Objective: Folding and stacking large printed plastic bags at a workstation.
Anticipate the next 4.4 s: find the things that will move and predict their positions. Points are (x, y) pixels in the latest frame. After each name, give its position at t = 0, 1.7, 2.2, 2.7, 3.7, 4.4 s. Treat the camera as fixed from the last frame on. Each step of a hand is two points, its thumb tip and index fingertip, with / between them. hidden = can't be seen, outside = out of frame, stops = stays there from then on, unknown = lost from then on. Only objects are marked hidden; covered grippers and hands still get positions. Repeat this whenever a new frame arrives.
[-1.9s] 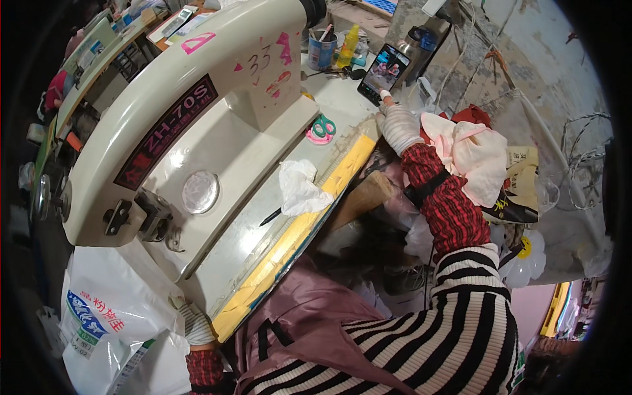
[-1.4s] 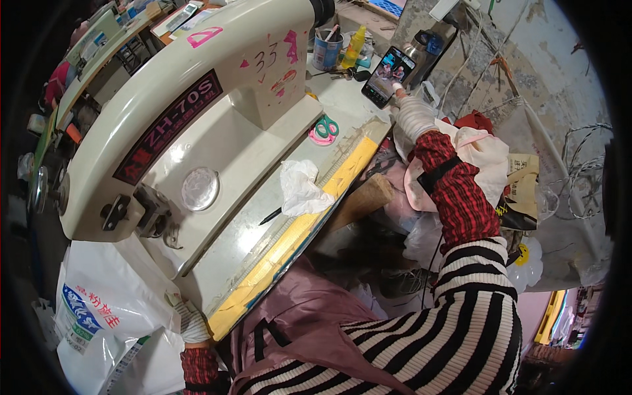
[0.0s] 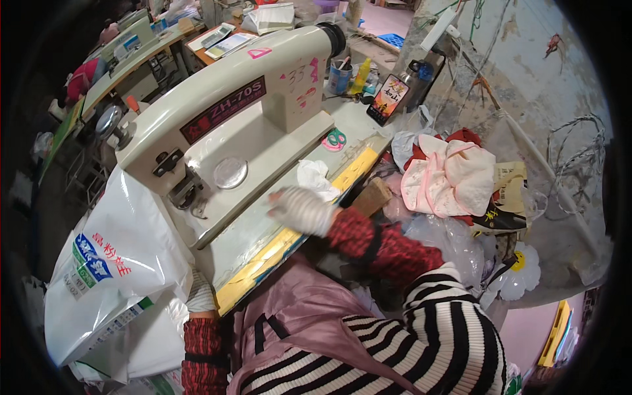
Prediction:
white printed plastic bag with green and blue label: (109, 267) (104, 294) (117, 295) (117, 309) (143, 338) (140, 321)
right hand: (272, 215)/(276, 204) (202, 323)/(193, 306) (201, 307)/(193, 305) (211, 347)/(206, 345) (225, 281)/(217, 277) (244, 278)/(241, 273)

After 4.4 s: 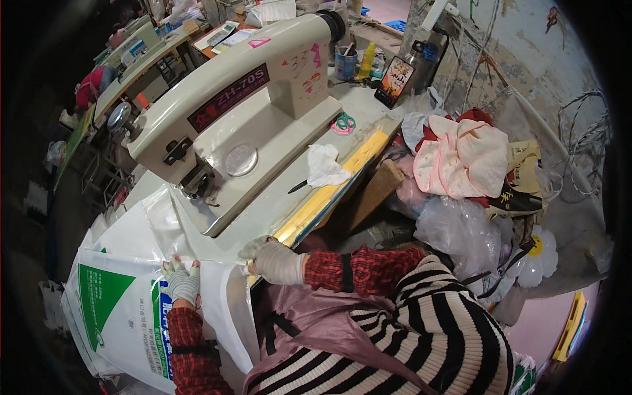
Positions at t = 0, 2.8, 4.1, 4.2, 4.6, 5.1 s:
white printed plastic bag with green and blue label: (153, 316) (191, 388) stops
white printed plastic bag with green and blue label: (133, 235) (133, 235) (132, 298) (131, 299) (132, 289) (130, 300)
left hand: (198, 263)/(173, 256) outside (192, 268)/(186, 271) (191, 269)/(186, 272) (177, 269)/(184, 273) (147, 305)/(151, 303)
right hand: (256, 270)/(253, 266) (243, 353)/(249, 351) (196, 254)/(197, 250) (195, 254)/(196, 250) (186, 264)/(188, 263) (199, 263)/(205, 257)

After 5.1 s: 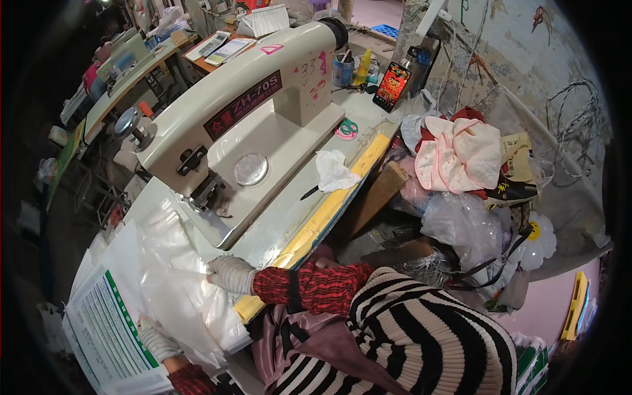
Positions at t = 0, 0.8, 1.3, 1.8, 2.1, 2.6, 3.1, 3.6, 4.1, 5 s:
white printed plastic bag with green and blue label: (138, 311) (167, 330) (159, 353) (166, 368) (163, 373) (168, 394) outside (164, 381) (190, 262) (178, 264)
left hand: (157, 316)/(161, 314) outside outside outside outside outside outside outside (198, 193)/(198, 196) (222, 307)/(216, 296)
right hand: (216, 270)/(221, 264) (207, 264)/(195, 258) (211, 286)/(208, 282) (172, 265)/(169, 263) (191, 319)/(189, 317) (235, 333)/(232, 336) (232, 331)/(234, 333) (250, 320)/(241, 326) (324, 290)/(311, 274) (241, 245)/(226, 217)

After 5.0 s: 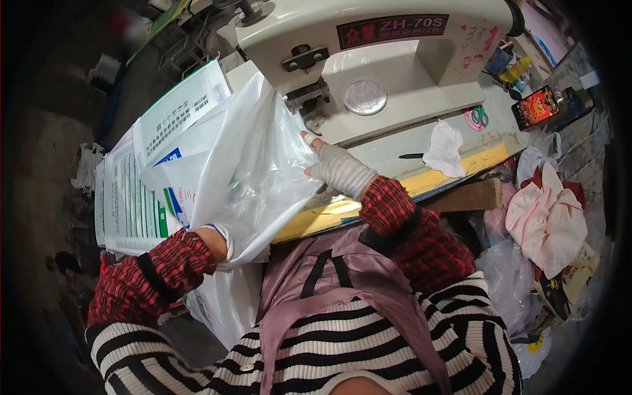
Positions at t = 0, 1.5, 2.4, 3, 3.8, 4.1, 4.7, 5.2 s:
white printed plastic bag with green and blue label: (232, 163) (218, 166) (200, 162) (219, 145) (208, 179) (204, 175) (211, 179) (214, 170)
left hand: (256, 222)/(256, 207) (341, 264)/(338, 258) (318, 247)/(318, 232) (319, 228)/(318, 222) (278, 214)/(278, 188) (290, 207)/(298, 182) (309, 192)/(310, 189) (332, 233)/(326, 225)
right hand: (308, 170)/(307, 134) (309, 163)/(313, 157) (309, 159)/(311, 130) (318, 171)/(315, 143) (309, 222)/(305, 218) (313, 224)/(308, 216) (325, 193)/(319, 194) (314, 186)/(325, 177)

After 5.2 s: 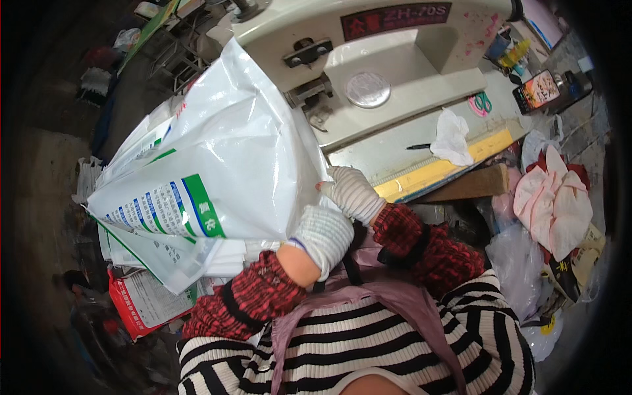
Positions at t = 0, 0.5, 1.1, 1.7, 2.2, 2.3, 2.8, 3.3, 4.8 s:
white printed plastic bag with green and blue label: (212, 178) (173, 134) (131, 180) (64, 210) (161, 207) (167, 210) (198, 261) (218, 257) (188, 322)
left hand: (341, 231)/(334, 224) (288, 149)/(288, 143) (104, 250)/(133, 227) (34, 268)/(31, 252) (145, 248)/(154, 238) (171, 243)/(177, 235) (207, 312)/(199, 311) (246, 187)/(231, 170) (248, 377)/(247, 377)
right hand: (318, 185)/(327, 174) (296, 171)/(304, 179) (286, 134)/(289, 129) (311, 119)/(315, 110) (260, 267)/(259, 256) (257, 275)/(257, 261) (300, 260)/(302, 257) (305, 207)/(285, 197) (225, 301)/(235, 295)

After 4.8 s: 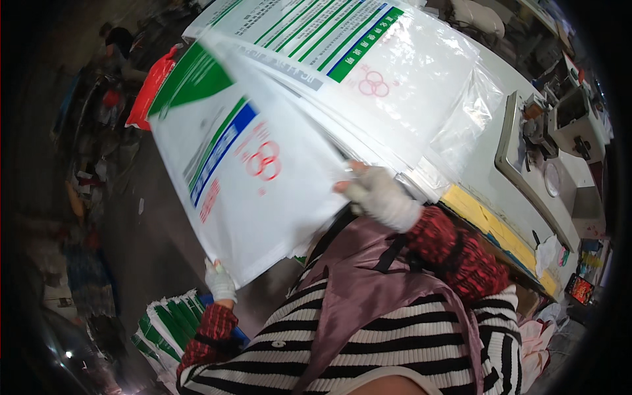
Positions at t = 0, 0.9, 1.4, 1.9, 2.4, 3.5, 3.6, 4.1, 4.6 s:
white printed plastic bag with green and blue label: (237, 158) (272, 164) (280, 161) (280, 161) (280, 161) hidden hidden hidden hidden
left hand: (216, 260)/(210, 257) (258, 210)/(242, 203) (417, 371)/(520, 289) unknown
right hand: (341, 185)/(344, 188) (363, 165)/(363, 159) (387, 196)/(391, 185) (405, 219)/(407, 212) (444, 250)/(444, 244) (563, 296)/(570, 294) (565, 297)/(572, 296) (554, 288)/(562, 284) (537, 262)/(538, 261)

